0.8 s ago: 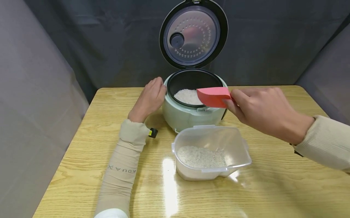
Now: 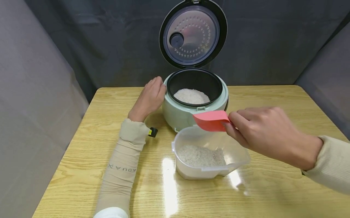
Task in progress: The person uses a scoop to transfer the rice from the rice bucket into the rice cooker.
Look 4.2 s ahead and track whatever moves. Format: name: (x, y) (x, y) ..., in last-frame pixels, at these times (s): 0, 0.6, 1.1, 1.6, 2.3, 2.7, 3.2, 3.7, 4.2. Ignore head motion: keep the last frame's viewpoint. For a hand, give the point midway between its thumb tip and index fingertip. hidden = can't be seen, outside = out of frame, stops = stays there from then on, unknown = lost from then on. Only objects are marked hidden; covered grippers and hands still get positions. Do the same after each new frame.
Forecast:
red plastic rice scoop: (212, 121) (208, 139) (201, 139) (196, 142) (200, 147) (204, 154) stops
right hand: (238, 126) (231, 140) (222, 140) (219, 140) (219, 144) (218, 151) (215, 153) stops

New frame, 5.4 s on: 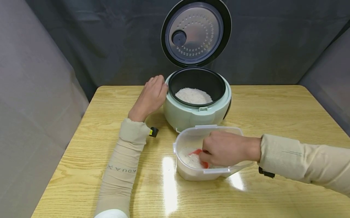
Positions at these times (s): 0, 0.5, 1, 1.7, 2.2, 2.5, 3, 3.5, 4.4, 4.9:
red plastic rice scoop: (198, 157) (195, 156) (195, 154) (197, 153) (200, 150) (204, 146) (210, 140) (213, 127) (216, 97) (216, 87)
right hand: (210, 160) (209, 156) (213, 152) (215, 152) (221, 147) (228, 144) (237, 138) (239, 129) (233, 101) (231, 93)

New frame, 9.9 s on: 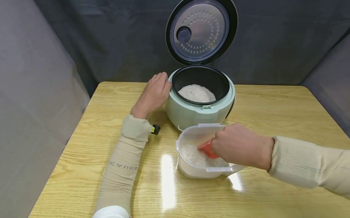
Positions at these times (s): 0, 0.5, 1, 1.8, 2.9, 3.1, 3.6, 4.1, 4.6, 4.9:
red plastic rice scoop: (208, 149) (211, 157) (208, 158) (201, 156) (195, 152) (195, 151) (197, 148) (202, 145) (211, 141) (216, 135)
right hand: (227, 148) (223, 152) (219, 156) (211, 160) (208, 152) (210, 151) (219, 149) (225, 151) (238, 147) (241, 141)

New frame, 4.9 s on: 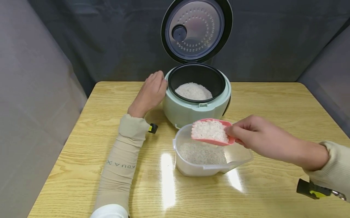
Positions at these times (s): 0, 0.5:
red plastic rice scoop: (213, 132) (218, 104)
right hand: (237, 137) (238, 114)

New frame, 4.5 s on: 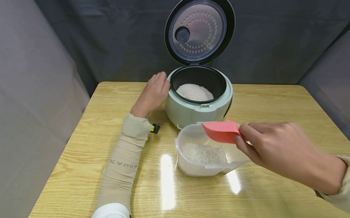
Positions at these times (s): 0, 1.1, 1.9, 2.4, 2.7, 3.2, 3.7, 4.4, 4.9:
red plastic rice scoop: (221, 131) (209, 150) (209, 155) (206, 155) (203, 155) (197, 154) (194, 152) (195, 146) (197, 144)
right hand: (248, 140) (225, 145) (218, 156) (215, 156) (215, 156) (207, 157) (207, 152) (214, 148) (216, 146)

